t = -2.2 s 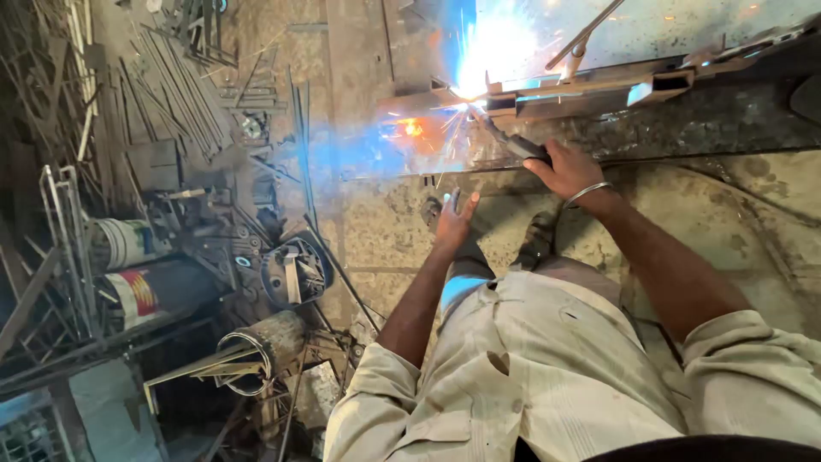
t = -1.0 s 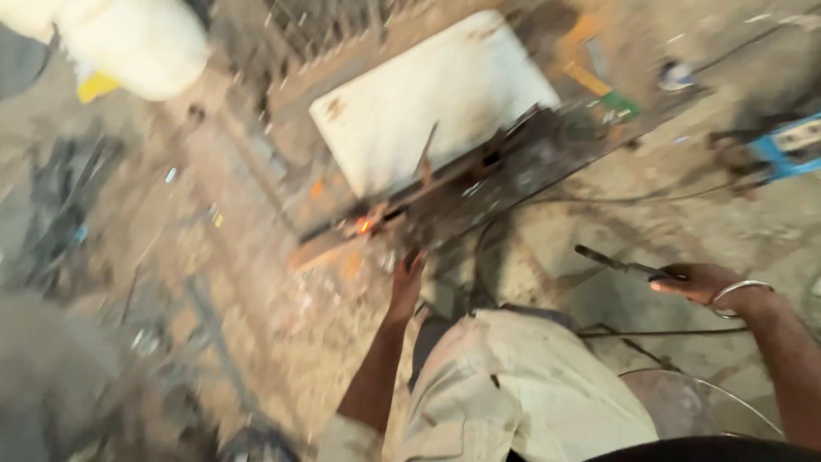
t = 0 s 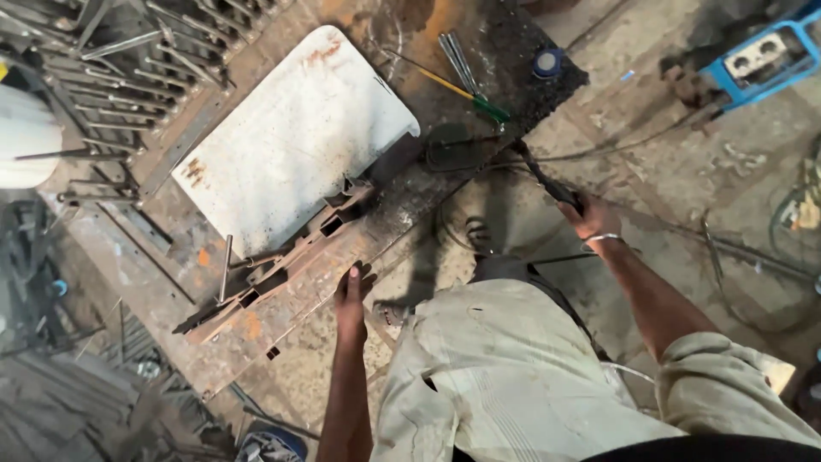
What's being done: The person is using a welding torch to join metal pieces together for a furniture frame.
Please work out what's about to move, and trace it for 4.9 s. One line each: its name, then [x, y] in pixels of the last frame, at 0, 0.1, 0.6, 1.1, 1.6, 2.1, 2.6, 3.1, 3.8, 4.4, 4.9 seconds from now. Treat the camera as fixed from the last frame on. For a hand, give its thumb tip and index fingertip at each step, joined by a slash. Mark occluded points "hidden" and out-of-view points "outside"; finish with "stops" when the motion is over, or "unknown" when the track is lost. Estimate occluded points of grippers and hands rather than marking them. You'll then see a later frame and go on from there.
black welding torch: [554, 187] [557, 191] [519, 98] [419, 80] [429, 78] stops
T-handle clamp screw: [227, 267] [227, 267] [227, 267] [227, 267] [224, 261] [253, 229] [214, 282] [224, 258] stops
left hand: [354, 271]/[359, 264] [356, 268]/[360, 261] [345, 304]/[350, 291] [307, 335]/[312, 324] [240, 268]/[217, 255] [262, 229]/[271, 225] [208, 271]/[215, 273] [137, 333]/[145, 329] [248, 322]/[230, 318] [199, 314]/[154, 331] [179, 320]/[167, 324]
right hand: [561, 201]/[573, 192] [560, 205]/[573, 198] [508, 105]/[516, 98] [410, 107]/[420, 76] [348, 215]/[349, 194] [284, 310]/[281, 293] [311, 303]/[311, 284] [334, 269]/[336, 241] [316, 259]/[315, 246] [374, 186]/[380, 156] [351, 184]/[347, 168]

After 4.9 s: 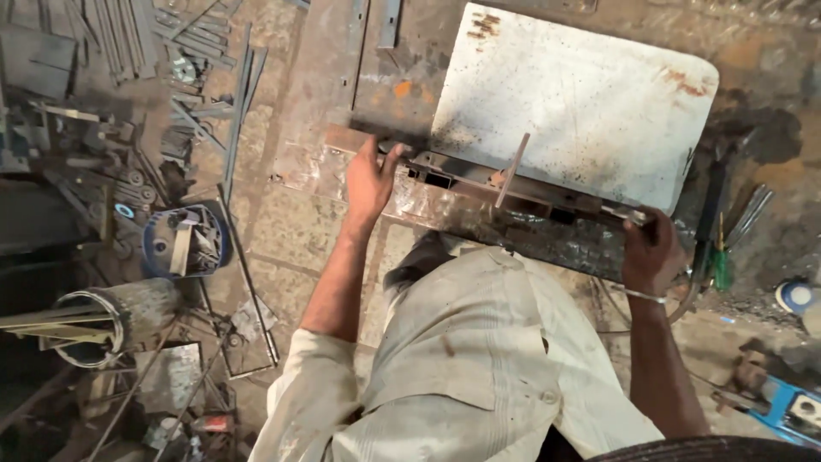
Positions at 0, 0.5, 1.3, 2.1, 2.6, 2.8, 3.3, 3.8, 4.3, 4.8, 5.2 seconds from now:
U-shaped welded steel frame: [513, 184] [506, 179] [512, 162] [577, 109] [595, 68] [594, 65] [587, 57] [572, 45] [584, 41] [585, 54] [583, 71]
left hand: [402, 147]/[386, 136] [342, 176]/[351, 192] [412, 100]/[408, 96] [556, 105]/[539, 98] [576, 72]/[586, 45] [502, 98]/[486, 86] [476, 126]/[447, 127] [465, 115]/[444, 106] [478, 105]/[455, 101] [480, 108]/[463, 105] [477, 121]/[462, 119]
right hand: [625, 222]/[642, 212] outside [618, 163]/[631, 147] [610, 114]/[611, 110] [659, 179]/[680, 163] [650, 174]/[684, 148] [638, 165]/[673, 134] [626, 149]/[660, 123] [632, 150]/[670, 130] [658, 131]/[668, 137] [658, 148]/[663, 153]

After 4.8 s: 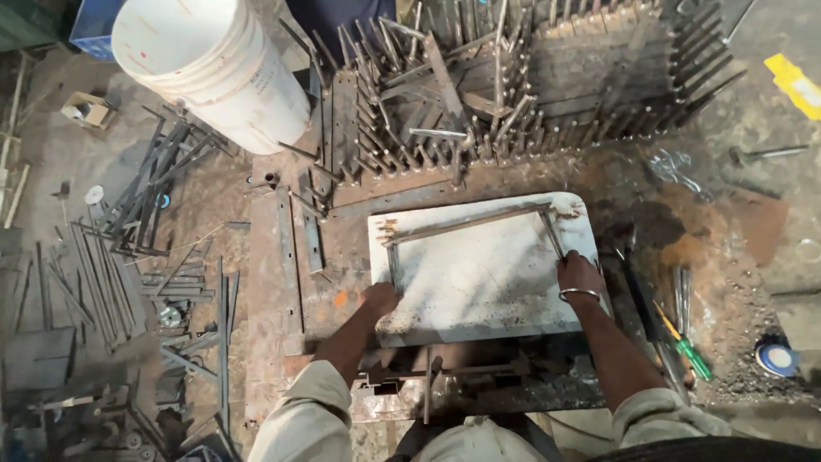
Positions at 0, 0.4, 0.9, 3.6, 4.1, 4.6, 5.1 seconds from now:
U-shaped welded steel frame: [468, 222] [475, 232] [467, 235] hidden [607, 47] [565, 68] [590, 69]
T-handle clamp screw: [427, 388] [427, 388] [427, 388] [427, 388] [414, 348] [426, 350] [429, 349]
left hand: [403, 296]/[390, 296] [406, 306]/[394, 307] [401, 309]/[385, 315] [374, 289]/[373, 277] [438, 340]/[418, 312] [444, 346]/[436, 318] [448, 342]/[439, 318]

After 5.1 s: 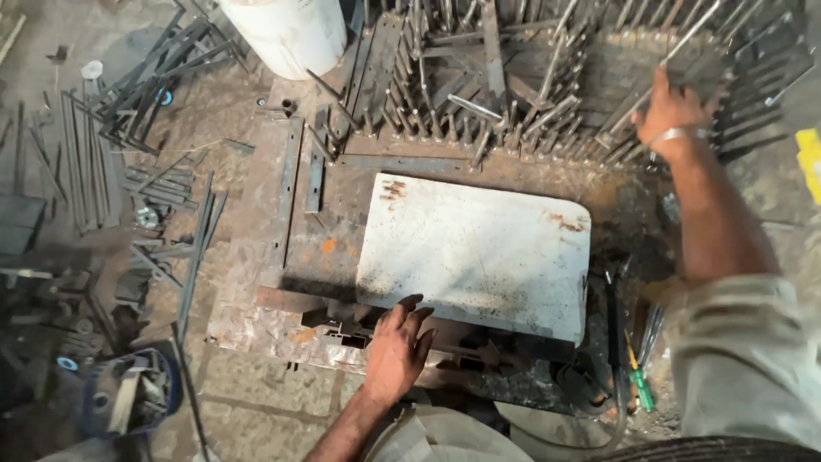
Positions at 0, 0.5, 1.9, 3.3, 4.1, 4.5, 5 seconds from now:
U-shaped welded steel frame: [648, 96] [595, 99] stops
long slotted steel angle bar: [286, 193] [286, 193] [249, 225] [441, 312] [426, 259] [425, 269] [424, 287]
left hand: [429, 332]/[427, 307] [403, 360]/[401, 313] [240, 279]/[246, 282] [314, 310]/[319, 308] [346, 260]/[337, 261] [358, 277]/[359, 267] [357, 284]/[358, 284]
right hand: [633, 117]/[663, 61] [646, 348]/[666, 337] outside [580, 290]/[573, 279] [547, 260]/[546, 257] [511, 285]/[512, 282] [508, 310]/[510, 302]

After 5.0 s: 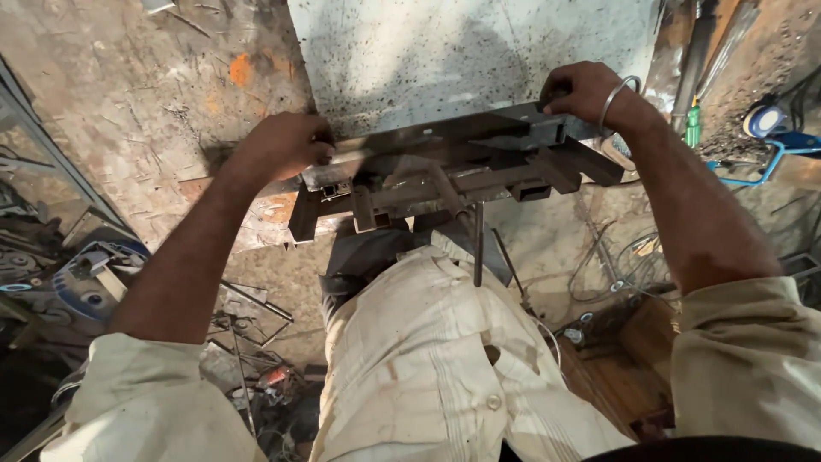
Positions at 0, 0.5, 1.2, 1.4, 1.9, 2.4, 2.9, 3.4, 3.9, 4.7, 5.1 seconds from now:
long slotted steel angle bar: [439, 132] [440, 122] [443, 130] [447, 136] [447, 139] [443, 139] [441, 126] [476, 79] stops
left hand: [329, 153]/[327, 147] [341, 152]/[334, 140] [347, 147]/[343, 136] [345, 159]/[337, 142] [340, 155]/[348, 146] [345, 160]/[347, 155] [378, 156]/[375, 146] outside outside [320, 61]/[312, 41] [353, 91]/[351, 80]
right hand: [546, 111]/[546, 95] [543, 104]/[542, 80] [543, 117]/[547, 105] [543, 116]/[548, 106] [542, 125]/[551, 114] [528, 131]/[522, 120] [500, 138]/[500, 123] [571, 103]/[568, 76] [607, 109]/[603, 83] [483, 152]/[478, 134] [475, 152]/[477, 138]

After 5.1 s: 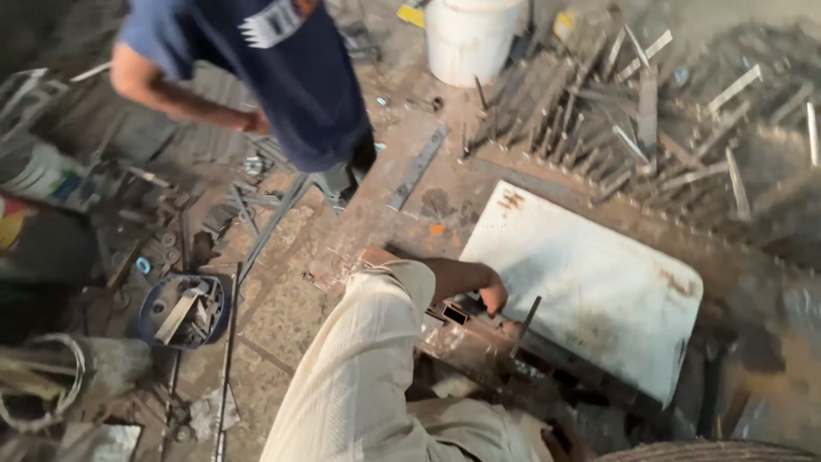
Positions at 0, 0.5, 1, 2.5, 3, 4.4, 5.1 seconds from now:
T-handle clamp screw: [525, 326] [525, 326] [525, 326] [525, 326] [525, 326] [578, 332] [586, 357]
left hand: [490, 319]/[490, 316] [509, 328]/[519, 330] [532, 346]/[528, 336] [541, 352]/[534, 345] [538, 351]/[533, 343] [536, 338]/[538, 340] [537, 338]/[536, 339]
right hand: [543, 429]/[548, 421] [499, 416]/[505, 413] [534, 403]/[578, 423] [524, 352]/[564, 358] [521, 351]/[562, 358] [595, 368]/[589, 335] [568, 356]/[593, 363]

